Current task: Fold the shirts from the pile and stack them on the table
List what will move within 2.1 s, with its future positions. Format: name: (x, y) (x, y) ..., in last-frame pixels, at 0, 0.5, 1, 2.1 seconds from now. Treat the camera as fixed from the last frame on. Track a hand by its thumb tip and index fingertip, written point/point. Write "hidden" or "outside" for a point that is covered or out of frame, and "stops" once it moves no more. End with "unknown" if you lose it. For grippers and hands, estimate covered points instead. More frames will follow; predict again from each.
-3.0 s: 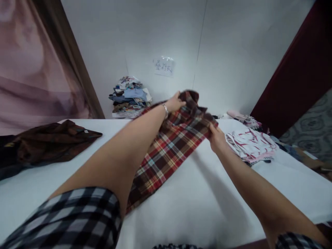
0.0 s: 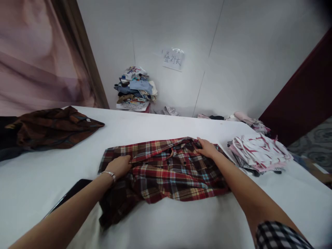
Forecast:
red and brown plaid shirt: (166, 171) (165, 161) (167, 164) (159, 177)
left hand: (129, 163)/(129, 164) (134, 123)/(130, 119) (130, 172)/(129, 163) (95, 226)/(97, 224)
right hand: (198, 149)/(196, 140) (200, 131)/(200, 133) (224, 161)/(223, 158) (218, 197)/(213, 187)

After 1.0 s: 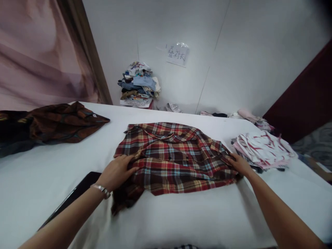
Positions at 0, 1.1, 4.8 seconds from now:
red and brown plaid shirt: (171, 159) (166, 170) (167, 162)
left hand: (137, 165)/(136, 157) (109, 212)/(110, 211) unknown
right hand: (227, 157)/(226, 155) (221, 191)/(217, 181) (244, 167)/(250, 174)

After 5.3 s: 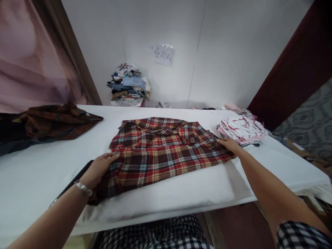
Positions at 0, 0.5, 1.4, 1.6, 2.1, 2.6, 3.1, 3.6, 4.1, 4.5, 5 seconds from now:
red and brown plaid shirt: (161, 154) (166, 152) (173, 151) (173, 151) (164, 151) (161, 144) (159, 144) (160, 146) (162, 148) (158, 147) (161, 151)
left hand: (121, 153)/(119, 155) (112, 170)/(102, 164) (115, 189)/(107, 187) (110, 188)/(109, 192) (119, 162)/(117, 165) (194, 136)/(194, 135) (148, 107)/(143, 107) (137, 175)/(146, 175) (122, 169)/(133, 165) (134, 175)/(142, 165) (134, 172)/(133, 168)
right hand: (217, 140)/(219, 143) (219, 140)/(218, 142) (223, 141)/(222, 143) (224, 141)/(221, 141) (222, 139)/(220, 142) (220, 141)/(218, 142) (218, 147)/(215, 145) (230, 150)/(226, 149) (231, 153)/(226, 151) (218, 153)/(215, 148) (204, 151)/(202, 147)

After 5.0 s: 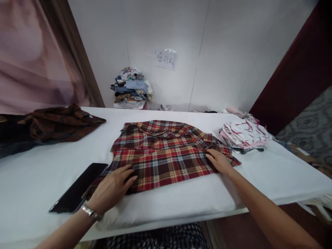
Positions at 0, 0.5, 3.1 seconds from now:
left hand: (136, 176)/(135, 171) (133, 157)/(133, 162) (124, 145)/(128, 146)
right hand: (206, 155)/(204, 150) (202, 147)/(201, 150) (225, 127)/(222, 130)

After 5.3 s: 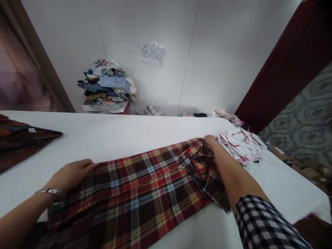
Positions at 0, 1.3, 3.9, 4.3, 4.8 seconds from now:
red and brown plaid shirt: (143, 190) (136, 192) (144, 189) (146, 190) (151, 196)
left hand: (97, 163)/(94, 172) (194, 192)/(195, 190) (89, 163)/(89, 161) (113, 165)/(112, 164) (145, 173)/(148, 176)
right hand: (199, 138)/(200, 137) (200, 144)/(197, 143) (194, 139)/(193, 140) (191, 143)/(188, 144) (186, 155)/(182, 156)

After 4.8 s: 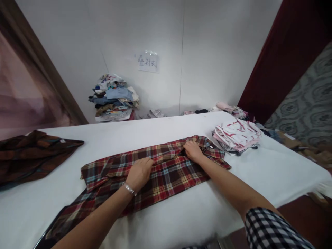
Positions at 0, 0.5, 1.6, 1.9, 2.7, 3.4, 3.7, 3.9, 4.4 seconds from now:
red and brown plaid shirt: (153, 174) (154, 182) (154, 182) (154, 182) (154, 182) (178, 187) (177, 182) (177, 180) (188, 175)
left hand: (150, 164)/(153, 167) (150, 168)/(151, 163) (150, 169)/(144, 161) (148, 170)/(143, 163) (133, 191)/(128, 181) (99, 182)/(88, 189) (110, 174)/(94, 177) (111, 177)/(97, 174) unknown
right hand: (186, 148)/(183, 149) (184, 144)/(183, 139) (157, 168)/(159, 159) (158, 168)/(159, 159) (161, 167)/(160, 160) (162, 167)/(160, 160) (162, 167)/(160, 160) (162, 166)/(160, 160) (162, 164)/(160, 158)

